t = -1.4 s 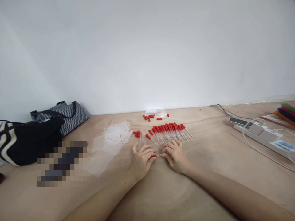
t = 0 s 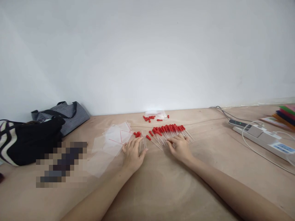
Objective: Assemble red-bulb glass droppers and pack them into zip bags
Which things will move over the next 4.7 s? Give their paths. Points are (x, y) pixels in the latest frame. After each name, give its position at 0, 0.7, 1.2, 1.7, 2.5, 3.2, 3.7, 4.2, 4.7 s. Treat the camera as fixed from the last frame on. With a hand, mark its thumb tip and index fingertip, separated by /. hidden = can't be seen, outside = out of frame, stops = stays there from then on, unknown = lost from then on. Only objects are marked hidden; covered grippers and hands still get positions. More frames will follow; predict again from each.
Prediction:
red rubber bulb: hidden (135, 134) (135, 132) (144, 153) (154, 158) stops
glass dropper tube: hidden (145, 144) (146, 141) (152, 139) (164, 156) (160, 156) (160, 159) (159, 159) (158, 157)
left hand: (145, 149)/(144, 139) (135, 137)/(136, 134) (137, 134)/(136, 133) (145, 154)/(146, 154) (155, 158)/(157, 158) (152, 156)/(154, 158) (154, 158)/(154, 161) (155, 159)/(155, 162) (155, 157)/(154, 160)
right hand: (168, 142)/(166, 143) (156, 140)/(158, 141) (145, 142)/(148, 142) (155, 142)/(156, 145) (167, 156)/(167, 157) (166, 157)/(163, 158) (165, 159)/(162, 160) (163, 158)/(163, 164) (161, 156)/(161, 162)

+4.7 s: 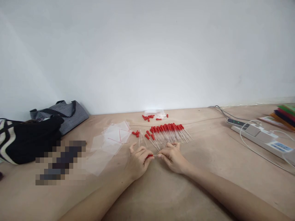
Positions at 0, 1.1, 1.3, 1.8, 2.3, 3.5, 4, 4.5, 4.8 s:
red rubber bulb: hidden (137, 132) (137, 129) (144, 150) (147, 156) (152, 156) stops
glass dropper tube: hidden (144, 140) (144, 139) (154, 141) (163, 156) (158, 156) stops
left hand: (153, 156)/(153, 158) (136, 133)/(138, 134) (136, 133)/(137, 131) (140, 154)/(144, 151) (148, 157)/(149, 153) (152, 155)/(154, 157) (153, 156)/(155, 159) (154, 158)/(154, 156) (150, 156)/(151, 154)
right hand: (160, 155)/(160, 160) (147, 139)/(149, 140) (147, 141)/(147, 140) (156, 144)/(157, 145) (168, 158)/(168, 154) (162, 157)/(159, 157) (162, 156)/(160, 158) (159, 154)/(159, 157) (162, 155)/(162, 157)

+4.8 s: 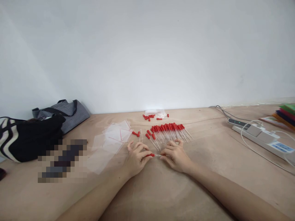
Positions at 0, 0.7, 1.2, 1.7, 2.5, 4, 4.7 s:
red rubber bulb: (151, 155) (161, 129) hidden hidden hidden hidden hidden
glass dropper tube: (159, 156) (165, 136) hidden hidden hidden hidden hidden
red rubber bulb: (139, 133) (139, 133) (138, 132) (138, 132) (151, 153) (151, 156) (169, 129)
glass dropper tube: (142, 138) (142, 138) (142, 136) (146, 138) (159, 153) (157, 156) (172, 136)
left hand: (151, 156)/(152, 154) (141, 145)/(141, 143) (138, 133)/(138, 135) (140, 134)/(140, 136) (151, 155)/(155, 154) (153, 157)/(153, 159) (137, 142)/(138, 137)
right hand: (162, 155)/(162, 157) (163, 133)/(164, 134) (137, 142)/(142, 140) (150, 143)/(152, 142) (168, 155)/(163, 156) (162, 152)/(163, 162) (171, 132)/(171, 136)

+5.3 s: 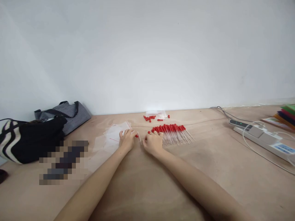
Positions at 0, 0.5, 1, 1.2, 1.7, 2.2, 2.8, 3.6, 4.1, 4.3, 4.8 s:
red rubber bulb: (136, 136) (136, 136) (148, 151) (147, 150) (147, 151) (149, 151) (149, 153) (152, 157) (151, 152) (147, 147) (141, 137)
glass dropper tube: (140, 139) (142, 134) (165, 156) (163, 150) (163, 152) (162, 149) (158, 153) (160, 156) (160, 152) (157, 151) (150, 145)
left hand: (132, 136)/(138, 134) (136, 138)/(138, 137) (149, 152)/(150, 153) (147, 151)/(149, 151) (147, 152)/(150, 152) (149, 152)/(151, 153) (151, 153)/(153, 154) (155, 158)/(156, 159) (151, 154)/(152, 153) (148, 149)/(149, 147) (146, 135)/(140, 132)
right hand: (145, 139)/(147, 140) (146, 137)/(147, 138) (172, 154)/(175, 156) (167, 150)/(170, 151) (169, 153)/(170, 150) (167, 150)/(167, 152) (163, 155)/(158, 154) (162, 156)/(161, 159) (163, 152)/(161, 156) (164, 152)/(162, 155) (164, 150)/(162, 150)

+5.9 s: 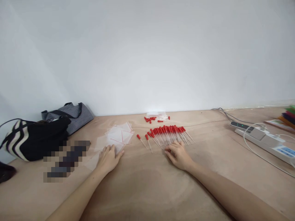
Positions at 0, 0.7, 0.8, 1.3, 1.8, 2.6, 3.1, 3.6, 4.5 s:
red rubber bulb: (138, 137) (138, 137) (138, 137) (138, 137) (138, 137) (138, 137) (135, 137) (161, 128) (160, 159)
glass dropper tube: (143, 144) (143, 144) (143, 144) (143, 144) (143, 144) (143, 144) (142, 145) (156, 143) (149, 165)
clear zip bag: (101, 160) (126, 154) (137, 163) (141, 162) (140, 163) (143, 165) (143, 165) (142, 166) (147, 165)
left hand: (122, 150)/(117, 149) (127, 159)/(134, 157) (138, 168)/(145, 167) (152, 175)/(152, 155) (151, 177)/(152, 155) (149, 179)/(151, 158) (149, 177)/(152, 157) (149, 178)/(150, 158) (154, 175)/(154, 156)
right hand: (167, 152)/(165, 152) (167, 153)/(166, 155) (166, 155)/(165, 156) (162, 165)/(157, 161) (161, 177)/(155, 168) (165, 192)/(155, 178) (137, 141)/(139, 134) (159, 133)/(159, 123) (161, 161)/(161, 157)

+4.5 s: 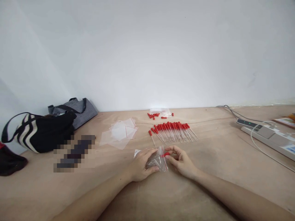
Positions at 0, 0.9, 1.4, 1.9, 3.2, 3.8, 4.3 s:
clear zip bag: (152, 160) (156, 161) (156, 160) (159, 157) (156, 158) stops
red-bulb glass dropper: (152, 139) (152, 138) (168, 132) (180, 144) (155, 160) stops
red-bulb glass dropper: hidden hidden hidden (159, 133) (161, 132) (175, 138) (173, 151)
left hand: (158, 170)/(158, 151) (149, 171)/(152, 160) (149, 171)/(152, 156) (151, 167)/(153, 151) (150, 169)/(154, 154) stops
right hand: (165, 156)/(165, 153) (152, 136)/(152, 133) (168, 128)/(167, 120) (181, 140)/(184, 137) (157, 133)/(160, 132) (174, 134)/(175, 127) (176, 148)/(173, 147)

